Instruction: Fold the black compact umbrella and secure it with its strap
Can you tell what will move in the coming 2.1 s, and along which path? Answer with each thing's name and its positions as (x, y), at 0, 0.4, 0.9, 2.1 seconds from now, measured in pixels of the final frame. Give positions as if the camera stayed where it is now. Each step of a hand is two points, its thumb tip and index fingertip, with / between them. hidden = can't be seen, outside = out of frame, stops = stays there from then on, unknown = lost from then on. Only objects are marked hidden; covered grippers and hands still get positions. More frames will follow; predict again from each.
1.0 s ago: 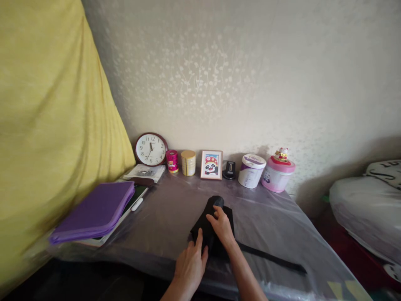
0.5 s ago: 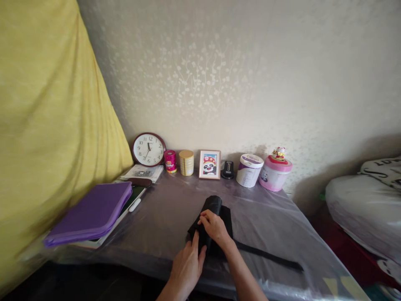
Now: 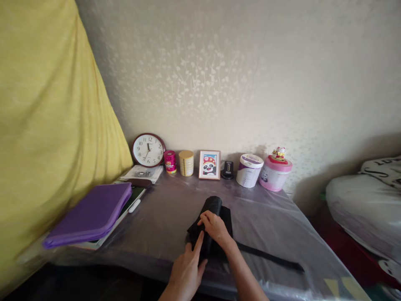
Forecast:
left hand: (200, 258)/(202, 234) (201, 247)/(200, 236) stops
right hand: (203, 215)/(200, 222) (203, 214)/(200, 221) (203, 215)/(199, 221) (237, 211)/(232, 211)

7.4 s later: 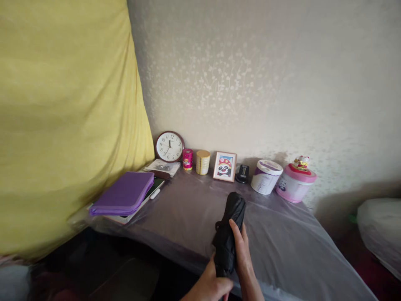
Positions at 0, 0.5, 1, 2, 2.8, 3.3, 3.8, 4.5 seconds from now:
left hand: (231, 286)/(231, 260) (230, 279)/(233, 265) (230, 282)/(225, 252) (202, 260)/(212, 229) (200, 260)/(216, 236) (198, 263)/(211, 235) stops
right hand: (232, 221)/(232, 216) (232, 222)/(230, 219) (232, 222)/(232, 220) (225, 225)/(223, 225) (224, 227)/(224, 232) (223, 223)/(221, 229) (232, 219)/(227, 216) (223, 223)/(217, 224)

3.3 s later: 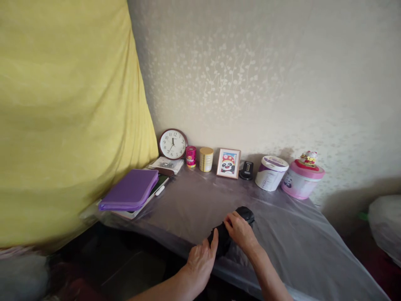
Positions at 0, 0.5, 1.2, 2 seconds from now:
right hand: (227, 220)/(225, 225) (236, 215)/(231, 213) (228, 219)/(221, 220) (265, 235)/(260, 231)

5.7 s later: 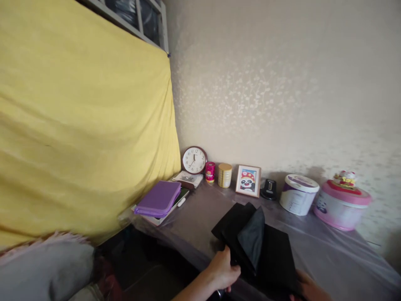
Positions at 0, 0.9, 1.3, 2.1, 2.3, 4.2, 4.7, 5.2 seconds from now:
black compact umbrella: (249, 242) (262, 259) (257, 253) (253, 244) (255, 248) hidden hidden (251, 249)
left hand: (238, 271)/(235, 249) (240, 285)/(237, 247) (240, 287)/(235, 247) (236, 278)/(243, 251) (237, 289)/(239, 247) unknown
right hand: (284, 281)/(288, 290) (269, 236)/(256, 226) (248, 220)/(242, 219) (245, 233)/(240, 227) (249, 252)/(243, 246) unknown

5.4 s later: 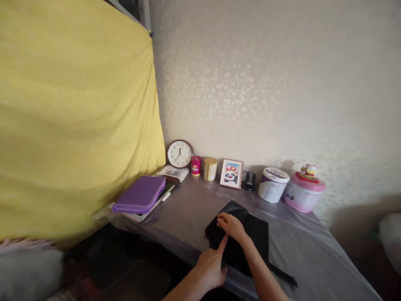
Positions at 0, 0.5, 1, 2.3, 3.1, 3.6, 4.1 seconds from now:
left hand: (223, 272)/(224, 235) (220, 270)/(220, 235) (220, 267)/(219, 235) (220, 264)/(215, 237) (219, 259)/(216, 243) (222, 265)/(228, 246) (216, 259)/(227, 239)
right hand: (220, 219)/(216, 218) (223, 227)/(218, 226) (231, 207)/(231, 213) (237, 216)/(238, 212) (219, 218)/(219, 215) (220, 228)/(214, 229) (229, 210)/(224, 212)

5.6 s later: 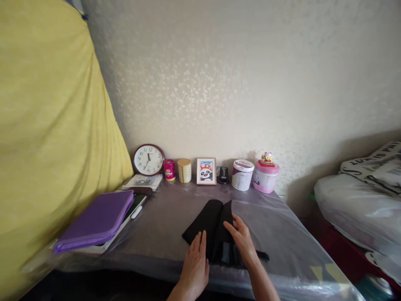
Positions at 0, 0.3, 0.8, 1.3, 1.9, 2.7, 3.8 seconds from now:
black compact umbrella: (211, 232) (209, 230) (208, 230) (210, 231) (211, 230) (210, 229) (222, 237)
left hand: (202, 262)/(205, 233) (203, 261)/(203, 239) (201, 257)/(200, 240) (211, 256)/(212, 238) (205, 260)/(214, 235) (198, 267)/(203, 231) (199, 258)/(201, 232)
right hand: (225, 221)/(225, 214) (204, 213)/(207, 205) (199, 219)/(202, 210) (196, 226)/(191, 224) (208, 216)/(203, 213) (210, 212)/(206, 209) unknown

